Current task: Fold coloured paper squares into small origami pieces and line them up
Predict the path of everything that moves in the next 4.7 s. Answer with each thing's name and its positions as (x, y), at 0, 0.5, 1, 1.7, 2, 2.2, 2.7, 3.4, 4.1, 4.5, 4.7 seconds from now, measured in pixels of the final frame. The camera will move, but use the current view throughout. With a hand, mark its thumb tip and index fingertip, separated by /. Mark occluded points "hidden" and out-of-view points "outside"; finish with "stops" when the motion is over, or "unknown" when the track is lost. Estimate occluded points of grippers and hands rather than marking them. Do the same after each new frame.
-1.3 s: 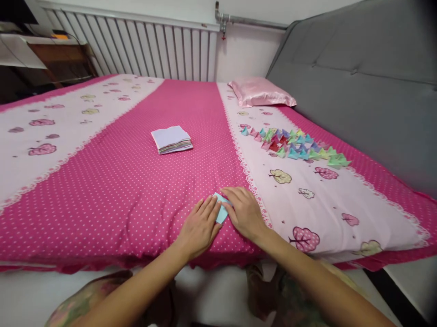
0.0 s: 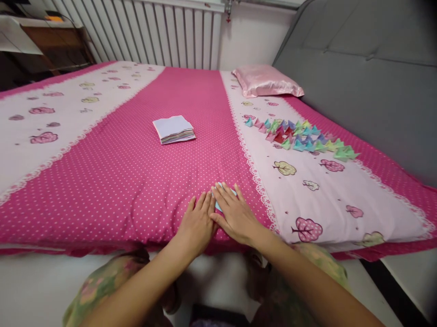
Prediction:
left hand: (217, 219)/(217, 200) (213, 213)/(216, 199) (211, 203)/(216, 197) (210, 200)/(215, 198) (210, 197)/(212, 197) (211, 196)/(210, 197) (211, 192)/(208, 198) (217, 199)/(217, 201) (210, 205)/(211, 208) (207, 204)/(213, 196) (208, 203)/(215, 195)
right hand: (211, 214)/(211, 189) (218, 221)/(219, 191) (232, 210)/(225, 188) (235, 201)/(226, 190) (234, 201)/(226, 190) (232, 200)/(225, 190) (229, 192)/(230, 194) (226, 193)/(224, 193) (237, 194)/(230, 193) (242, 199)/(228, 190) (239, 198)/(225, 189)

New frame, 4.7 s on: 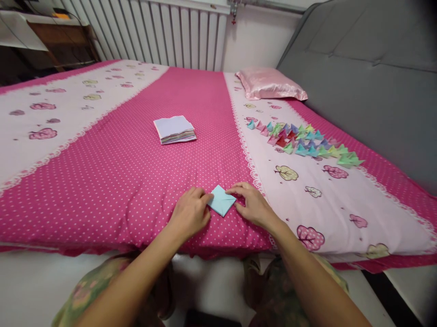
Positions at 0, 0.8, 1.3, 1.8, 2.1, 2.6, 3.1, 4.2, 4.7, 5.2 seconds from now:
light blue folded paper: (221, 200) (217, 193) (214, 194) (218, 198) (218, 198) (217, 198) (218, 197) (220, 184) (215, 186) (215, 198)
left hand: (206, 207)/(214, 198) (215, 197)/(215, 196) (218, 202)/(213, 195) (219, 206)/(218, 197) (215, 204)/(216, 195) (220, 205)/(219, 198) (222, 206)/(220, 195) (213, 190)/(214, 199) (219, 199)/(218, 200) (220, 203)/(218, 203)
right hand: (238, 202)/(225, 192) (229, 191)/(225, 193) (224, 198)/(223, 181) (223, 203)/(217, 193) (227, 202)/(216, 200) (222, 207)/(220, 205) (224, 204)/(224, 189) (221, 200)/(222, 188) (214, 207)/(216, 195) (224, 201)/(222, 191)

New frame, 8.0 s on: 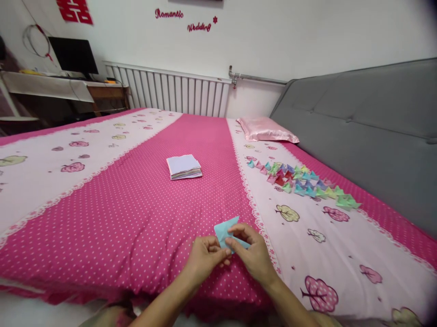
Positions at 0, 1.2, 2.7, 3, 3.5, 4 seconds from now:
light blue folded paper: (227, 233) (230, 242) stops
left hand: (236, 250)/(231, 253) (222, 238)/(220, 239) (221, 238)/(222, 238) (221, 238)/(218, 240) (220, 239)/(217, 242) (219, 242)/(216, 243)

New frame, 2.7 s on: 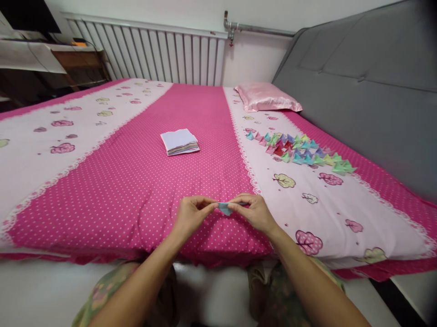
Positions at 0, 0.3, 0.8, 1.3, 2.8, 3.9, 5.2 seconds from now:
light blue folded paper: (225, 208) (225, 207) (225, 208) (225, 209) (224, 212) (216, 211) (216, 210)
left hand: (218, 204)/(219, 205) (218, 204)/(215, 207) (217, 206)/(214, 208) (217, 208)/(213, 209) (223, 211)/(224, 211) (221, 212)/(221, 216) (221, 210)/(221, 212)

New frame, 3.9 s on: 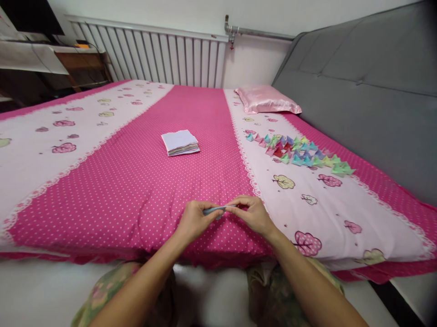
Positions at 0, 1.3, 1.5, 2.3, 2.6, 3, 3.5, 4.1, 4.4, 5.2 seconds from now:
light blue folded paper: (216, 211) (216, 210) (219, 208) (224, 214) (224, 210) (223, 209) (226, 205) (223, 200) (226, 202) (225, 203)
left hand: (221, 212)/(221, 216) (221, 210)/(221, 212) (220, 207)/(220, 207) (222, 207)/(222, 212) (218, 203)/(221, 209) (221, 204)/(223, 207) (225, 214)/(220, 225) (212, 204)/(216, 202) stops
right hand: (227, 208)/(225, 209) (230, 206)/(227, 206) (232, 203)/(230, 203) (228, 209)/(226, 210) (229, 207)/(228, 208) (227, 206)/(226, 206) (229, 203)/(229, 203) (236, 196)/(230, 193) (234, 198)/(228, 199) (232, 199)/(227, 202)

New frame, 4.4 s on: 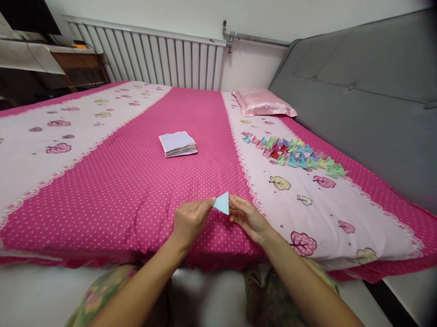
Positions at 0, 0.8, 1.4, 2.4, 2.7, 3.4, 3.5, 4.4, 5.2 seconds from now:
light blue folded paper: (223, 203) (222, 204) (230, 216) (225, 211) (221, 213) (216, 209) (215, 208) (219, 213) (226, 210)
left hand: (210, 207)/(214, 204) (208, 206)/(213, 204) (216, 214)/(227, 205) (220, 218)/(223, 196) (220, 209)/(225, 200) (213, 204)/(219, 198) (219, 208)/(222, 196) (226, 211)/(226, 206) (222, 209)/(220, 193)
right hand: (231, 199)/(225, 200) (229, 200)/(224, 203) (223, 212)/(219, 203) (225, 210)/(221, 200) (226, 210)/(219, 203) (223, 221)/(212, 199) (221, 222)/(212, 198) (223, 207)/(224, 193) (226, 202)/(225, 195)

